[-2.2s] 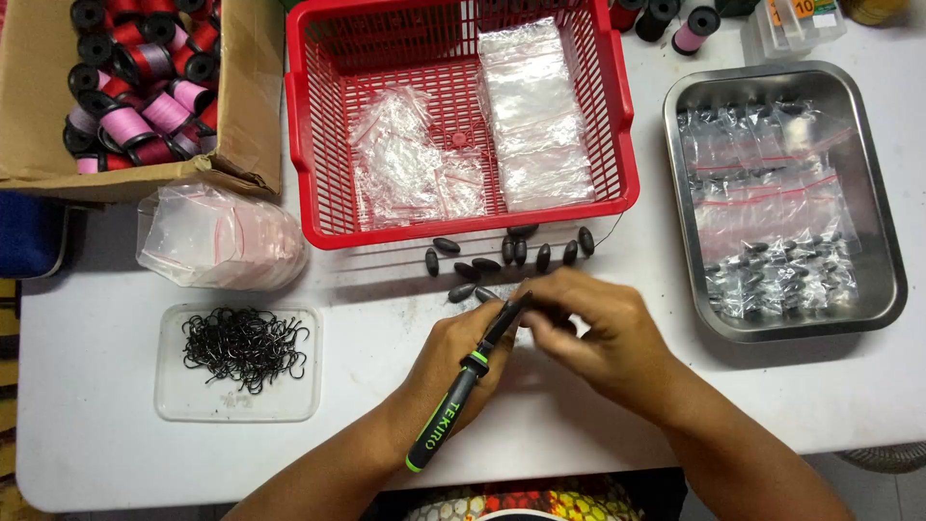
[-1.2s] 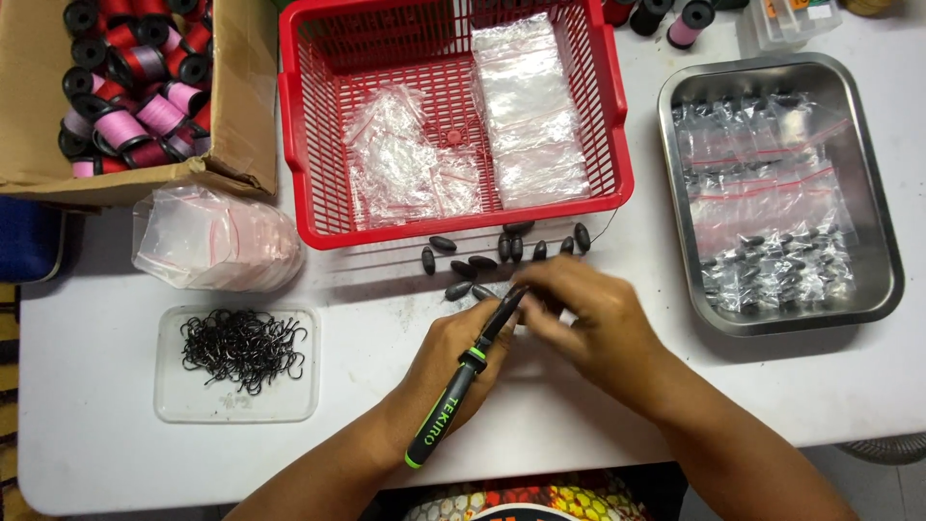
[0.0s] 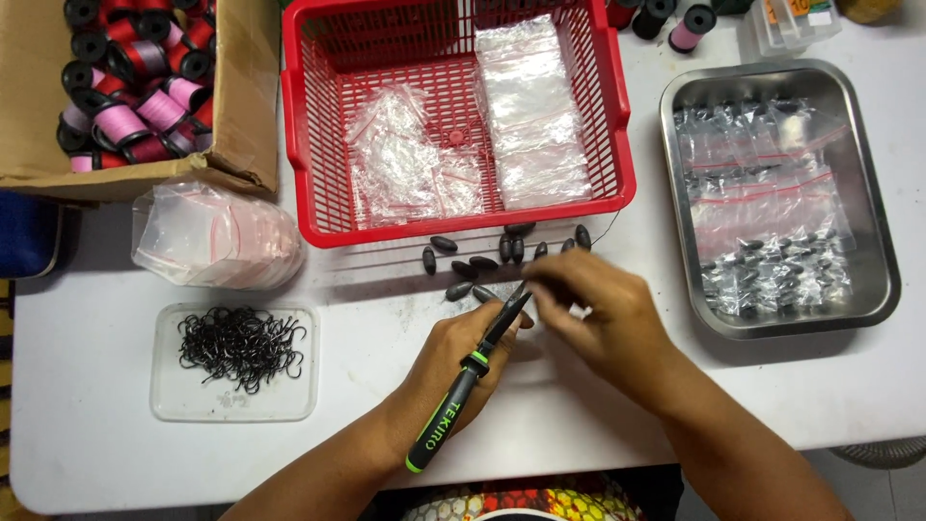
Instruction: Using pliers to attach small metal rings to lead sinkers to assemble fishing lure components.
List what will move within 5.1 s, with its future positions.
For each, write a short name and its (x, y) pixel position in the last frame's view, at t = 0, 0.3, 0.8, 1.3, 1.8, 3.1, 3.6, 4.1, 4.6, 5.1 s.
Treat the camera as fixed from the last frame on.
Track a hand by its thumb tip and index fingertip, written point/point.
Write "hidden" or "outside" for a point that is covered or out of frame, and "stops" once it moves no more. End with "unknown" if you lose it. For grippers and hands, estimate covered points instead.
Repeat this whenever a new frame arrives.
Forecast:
black and green Tekiro pliers: (467, 375) (457, 375) (424, 359) (420, 357) (420, 359) (471, 380) (472, 381) (474, 376) (430, 357) (429, 359)
oval lead sinker: hidden hidden (508, 304) (505, 301) (512, 308) (519, 302) (542, 277) (547, 280) (508, 310) (512, 308)
left hand: (519, 323)/(526, 329) (508, 316)/(523, 314) (496, 296)/(499, 303) (517, 303)/(516, 309) (534, 314)/(520, 316) (518, 327)/(519, 332) (519, 327)/(519, 337) (516, 327)/(519, 333) (495, 292)/(498, 311) (524, 301)/(519, 317)
right hand: (533, 292)/(524, 275) (551, 268)/(546, 256) (520, 302)/(502, 292) (519, 301)/(500, 294) (524, 300)/(500, 302) (515, 310)/(508, 284) (532, 282)/(532, 263) (537, 281)/(532, 263) (512, 312)/(501, 301) (517, 309)/(502, 300)

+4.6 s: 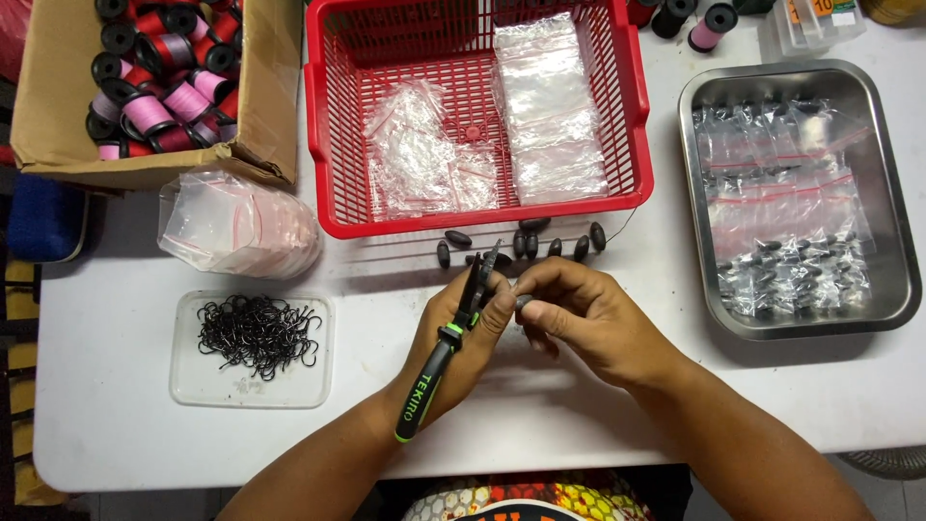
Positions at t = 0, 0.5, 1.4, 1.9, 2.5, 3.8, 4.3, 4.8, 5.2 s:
black and green Tekiro pliers: (444, 347) (444, 348) (445, 348) (481, 372) (483, 375) (478, 374) (453, 361) stops
oval lead sinker: (522, 304) (526, 301) (542, 290) (530, 291) hidden hidden hidden (551, 270) (552, 276)
left hand: (511, 285)/(512, 305) (539, 293)/(534, 309) (522, 293)/(519, 317) (537, 314)/(528, 319) (533, 326)/(531, 325) (522, 335)/(529, 335) (511, 301)/(527, 303) stops
right hand: (526, 306)/(515, 295) (531, 303)/(516, 293) (551, 290)/(534, 275) (537, 307)/(525, 286) (534, 309)/(520, 296) (534, 327)/(530, 303) (553, 287)/(544, 263) (553, 283)/(548, 256) (547, 291)/(561, 263)

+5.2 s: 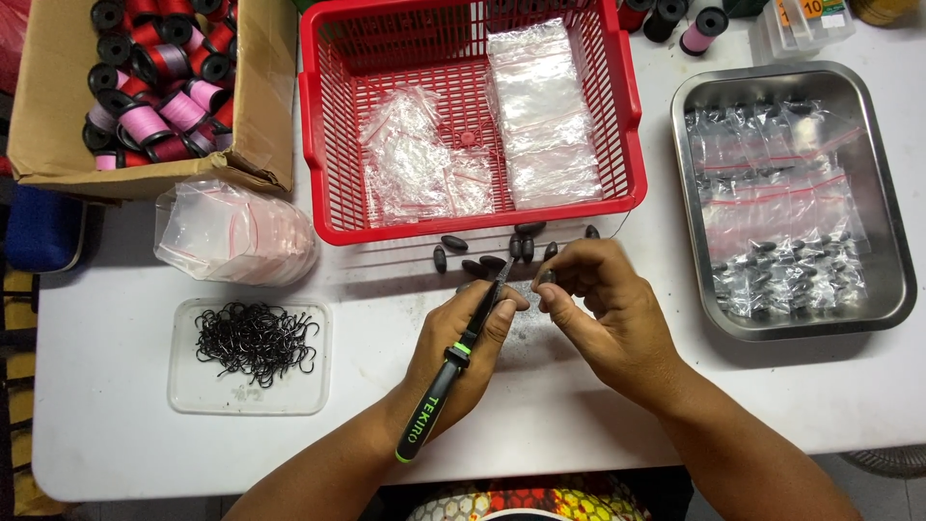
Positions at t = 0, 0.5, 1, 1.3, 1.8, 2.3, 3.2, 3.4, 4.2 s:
black and green Tekiro pliers: (451, 366) (457, 368) (473, 372) stops
left hand: (509, 304)/(526, 307) (515, 307)/(527, 314) (522, 313)/(531, 324) (530, 329)/(530, 330) (527, 330)/(528, 329) (530, 331)/(527, 332) (528, 319)/(527, 337) (520, 334)/(530, 326) (531, 323)/(534, 339)
right hand: (542, 295)/(555, 266) (547, 292)/(543, 273) (536, 294)/(529, 278) (542, 310)/(532, 287) (536, 313)/(527, 293) (534, 318)/(523, 303) (539, 298)/(538, 292) (527, 319)/(527, 307) (554, 277)/(548, 263)

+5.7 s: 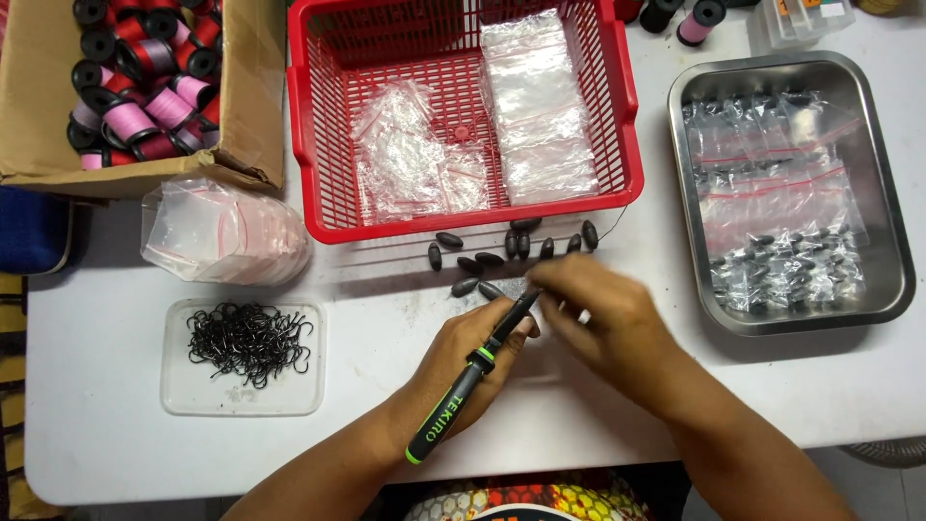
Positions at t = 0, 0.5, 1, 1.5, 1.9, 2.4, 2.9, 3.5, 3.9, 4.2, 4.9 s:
left hand: (529, 324)/(527, 341) (530, 321)/(524, 334) (528, 321)/(528, 341) (528, 322)/(524, 333) (530, 324)/(525, 335) (529, 321)/(533, 332) (529, 320)/(535, 339) (516, 308)/(524, 324) (526, 320)/(533, 325) (522, 328)/(531, 319) (519, 314)/(522, 333)
right hand: (543, 298)/(531, 279) (537, 297)/(533, 289) (540, 291)/(531, 277) (529, 310)/(524, 303) (533, 308)/(524, 293) (534, 310)/(527, 293) (563, 264)/(562, 254) (557, 270)/(547, 258) (514, 318)/(510, 299) (528, 317)/(521, 300) (558, 282)/(548, 265)

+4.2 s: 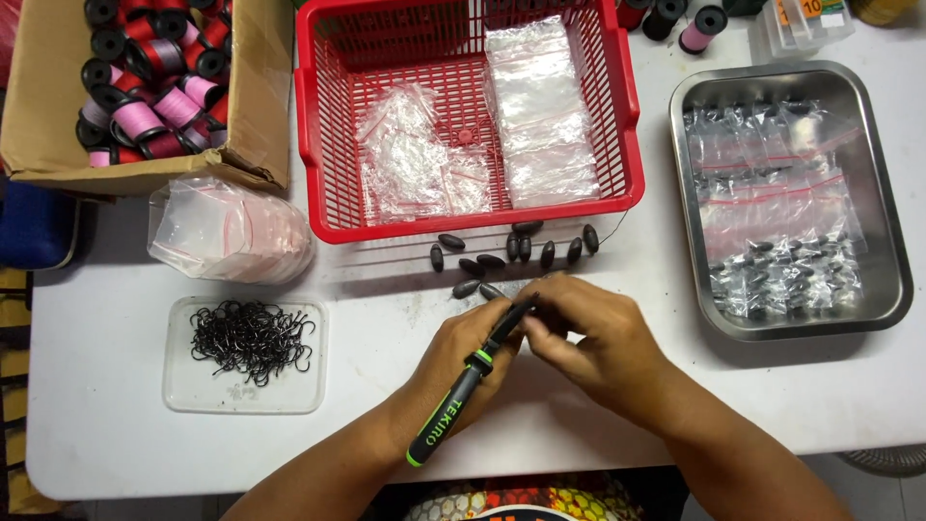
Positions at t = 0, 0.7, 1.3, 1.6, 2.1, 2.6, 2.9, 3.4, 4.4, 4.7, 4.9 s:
left hand: (520, 331)/(529, 322) (517, 317)/(520, 336) (522, 321)/(527, 341) (525, 323)/(522, 338) (523, 322)/(527, 338) (524, 325)/(520, 329) (526, 326)/(532, 339) (520, 319)/(525, 338) (514, 311)/(521, 327) stops
right hand: (526, 320)/(519, 304) (556, 287)/(546, 269) (547, 286)/(539, 267) (531, 307)/(520, 294) (544, 287)/(540, 270) (525, 318)/(513, 297) (551, 277)/(548, 263) (545, 292)/(537, 271) (552, 280)/(552, 261) (552, 279)/(551, 261) (530, 305)/(524, 283)

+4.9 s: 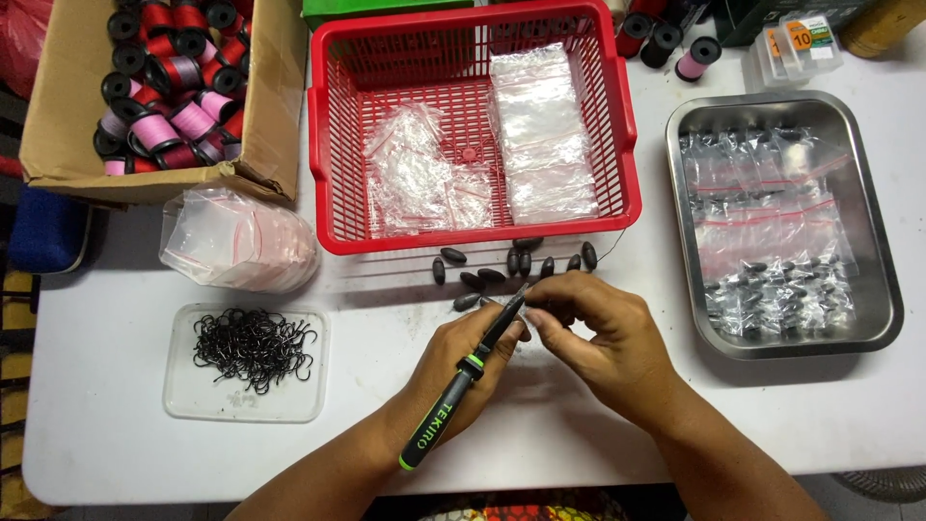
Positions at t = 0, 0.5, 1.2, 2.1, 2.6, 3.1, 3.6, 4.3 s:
right hand: (531, 318)/(526, 296) (546, 294)/(541, 282) (538, 300)/(529, 282) (541, 301)/(534, 281) (565, 289)/(564, 272) (569, 287)/(549, 280) (567, 291)/(565, 271) (523, 326)/(517, 301)

